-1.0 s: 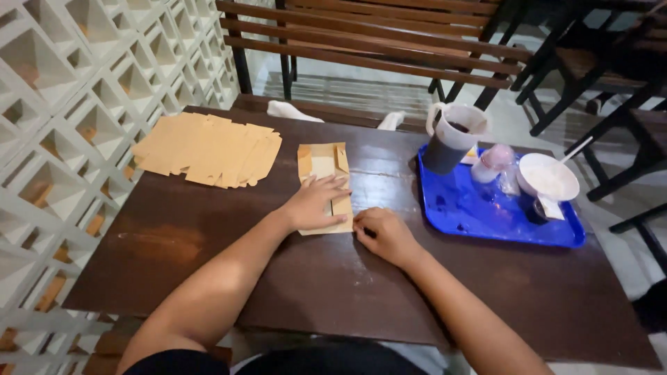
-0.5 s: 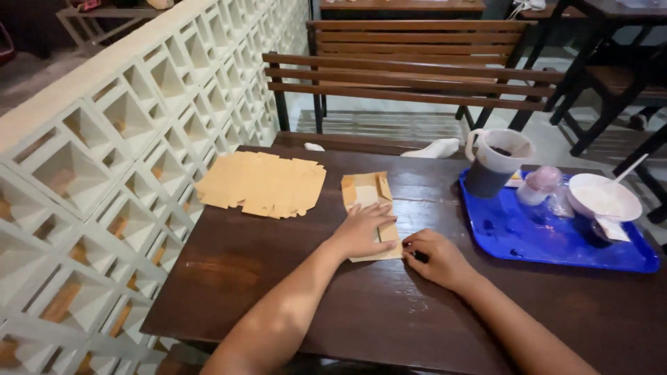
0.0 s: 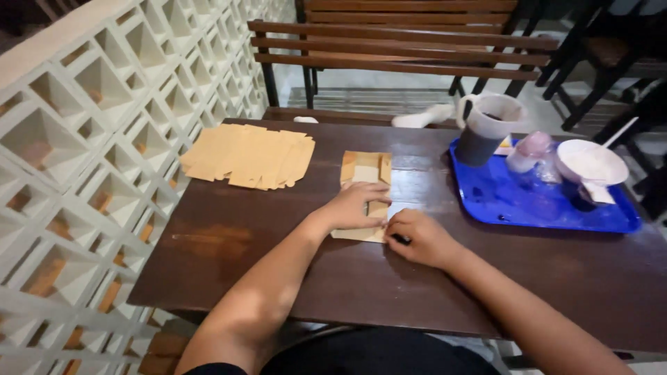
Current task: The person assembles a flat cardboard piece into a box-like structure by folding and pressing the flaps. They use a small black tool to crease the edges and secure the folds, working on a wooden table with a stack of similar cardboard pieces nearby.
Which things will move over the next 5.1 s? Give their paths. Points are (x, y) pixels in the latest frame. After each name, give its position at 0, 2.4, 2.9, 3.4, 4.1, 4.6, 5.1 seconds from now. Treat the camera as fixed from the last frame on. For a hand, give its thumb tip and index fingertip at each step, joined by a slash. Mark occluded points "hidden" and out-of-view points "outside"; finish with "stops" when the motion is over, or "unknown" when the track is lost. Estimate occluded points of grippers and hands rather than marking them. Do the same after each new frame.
left hand: (386, 223)/(390, 203) (148, 273)/(149, 273) (157, 258)/(135, 237) (381, 233)/(377, 216) (380, 242)/(379, 221) outside (403, 257)/(395, 265)

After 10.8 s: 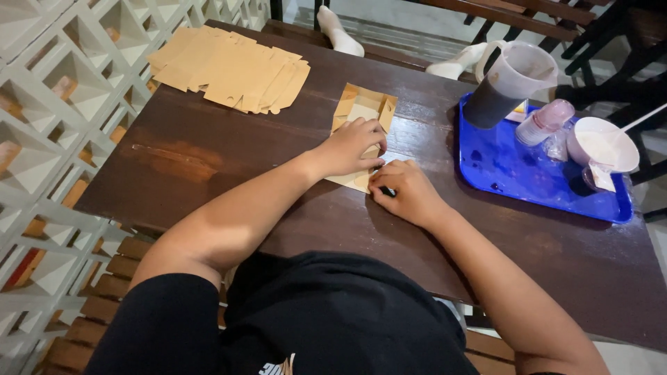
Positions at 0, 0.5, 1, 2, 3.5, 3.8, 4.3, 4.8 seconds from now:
partly folded brown cardboard box: (360, 136) (360, 136) (357, 136) (356, 135) (358, 157) (361, 163) (363, 162) (369, 187)
left hand: (382, 163)/(380, 150) (382, 162)/(380, 150) (312, 128)/(309, 126) (334, 134)/(350, 131) (361, 163)/(381, 150) (367, 176)/(380, 161) (370, 176)/(370, 134) (386, 177)/(383, 152)
right hand: (370, 190)/(372, 190) (372, 183)/(375, 186) (368, 192)/(371, 185) (380, 189)/(386, 174) (400, 173)/(400, 163) (406, 169)/(409, 164) (401, 162)/(414, 160) (406, 162)/(411, 155)

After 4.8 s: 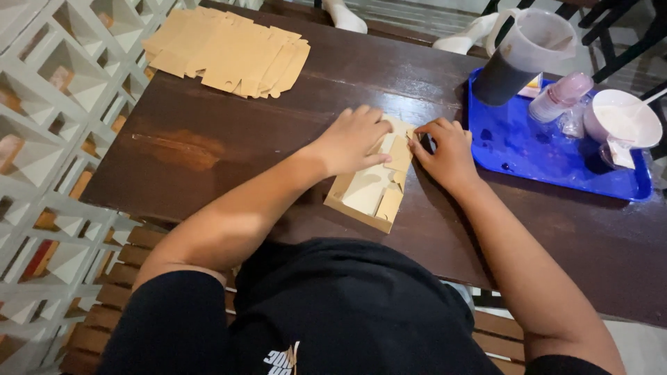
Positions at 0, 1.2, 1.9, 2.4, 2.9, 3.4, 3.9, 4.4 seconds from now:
left hand: (391, 161)/(387, 135) (396, 174)/(407, 145) stops

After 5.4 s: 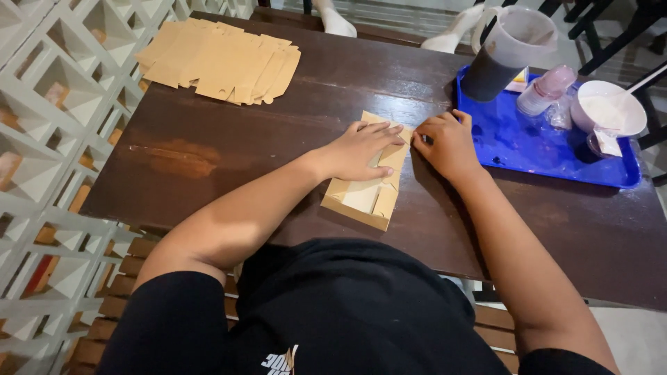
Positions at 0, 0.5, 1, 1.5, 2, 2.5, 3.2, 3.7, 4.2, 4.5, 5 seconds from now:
right hand: (414, 136)/(417, 137) (407, 145)/(410, 147) (411, 138)/(415, 142) (411, 140)/(415, 142) (409, 145)/(412, 148) (414, 134)/(417, 135) (411, 137)/(414, 139) (407, 146)/(411, 149) (411, 140)/(414, 142) (407, 146)/(410, 148) (407, 146)/(410, 148)

